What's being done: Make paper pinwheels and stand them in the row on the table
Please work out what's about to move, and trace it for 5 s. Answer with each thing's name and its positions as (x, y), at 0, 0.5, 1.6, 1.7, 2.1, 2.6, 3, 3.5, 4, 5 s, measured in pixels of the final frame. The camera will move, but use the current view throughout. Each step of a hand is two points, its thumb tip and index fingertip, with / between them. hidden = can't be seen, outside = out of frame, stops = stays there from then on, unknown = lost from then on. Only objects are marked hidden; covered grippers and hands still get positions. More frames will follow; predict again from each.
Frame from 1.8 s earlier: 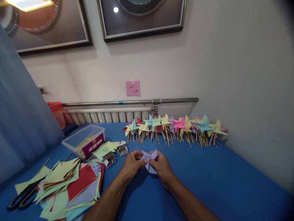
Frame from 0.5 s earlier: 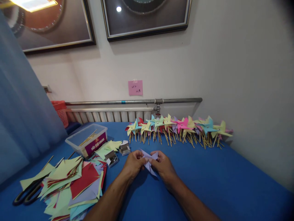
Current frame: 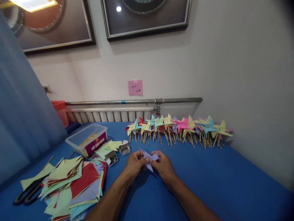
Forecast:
left hand: (152, 159)/(147, 158) (149, 161)/(147, 155) (143, 152)/(143, 152) (139, 149)/(139, 151) (113, 155)/(115, 157) (112, 157)/(113, 160) (113, 157)/(112, 159) (113, 157)/(112, 160) (110, 156)/(111, 156) (117, 154)/(118, 155)

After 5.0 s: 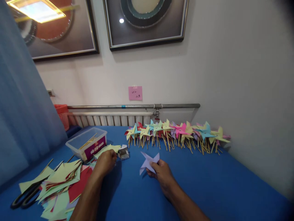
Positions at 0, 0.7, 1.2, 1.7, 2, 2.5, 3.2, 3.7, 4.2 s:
left hand: (115, 158)/(117, 159) (146, 164)/(147, 164) (146, 164)/(147, 165) (146, 163)/(146, 165) (146, 163)/(146, 165) (146, 162)/(145, 165) (145, 162)/(144, 164) (145, 162)/(144, 164) (146, 161)/(142, 155)

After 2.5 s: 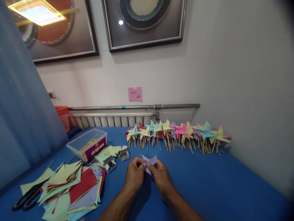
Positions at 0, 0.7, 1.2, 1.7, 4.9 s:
left hand: (146, 163)/(145, 166) (145, 163)/(144, 165) (145, 163)/(144, 165) (146, 162)/(142, 156) (130, 145)/(132, 148)

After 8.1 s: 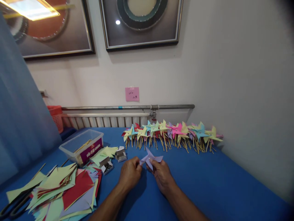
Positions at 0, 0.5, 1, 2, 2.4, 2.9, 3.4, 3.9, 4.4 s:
lavender paper pinwheel head: (150, 158) (150, 159) (151, 158) (152, 157) (152, 157) (153, 156) (138, 146) (137, 145) (135, 146)
left hand: (140, 164)/(140, 168) (139, 164)/(140, 168) (139, 165)/(141, 169) (141, 165)/(141, 168) (142, 165)/(141, 169) (145, 169)/(142, 173) (142, 159)/(136, 164) stops
right hand: (149, 158)/(150, 158) (149, 158)/(150, 158) (149, 157)/(151, 158) (149, 157)/(152, 156) (149, 157)/(153, 155) (151, 156)/(154, 153) (142, 165)/(143, 168) (143, 170)/(142, 174) (142, 171)/(141, 174)

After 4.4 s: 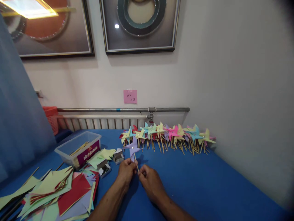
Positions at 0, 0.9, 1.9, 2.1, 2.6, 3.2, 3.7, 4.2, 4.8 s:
lavender paper pinwheel head: (133, 148) (137, 146) (139, 146) (139, 145) (137, 147) (140, 148) (138, 146) (138, 145) (140, 147)
thin wooden stick: (136, 163) (139, 162) (140, 159) stops
small metal pin: (133, 148) hidden hidden hidden (136, 147) (137, 146) (138, 146) stops
left hand: (140, 160)/(136, 165) (143, 163)/(138, 167) (145, 163)/(142, 165) (145, 163)/(142, 166) (144, 163)/(142, 166) (145, 163)/(142, 167) (143, 162)/(139, 168) (143, 164)/(141, 169) (143, 163)/(139, 169)
right hand: (140, 173)/(139, 176) (141, 171)/(139, 175) (142, 169)/(139, 173) (142, 169)/(140, 175) (142, 169)/(141, 174) (143, 168)/(141, 175) (141, 169)/(140, 170) (141, 169)/(141, 169) (141, 168)/(141, 174)

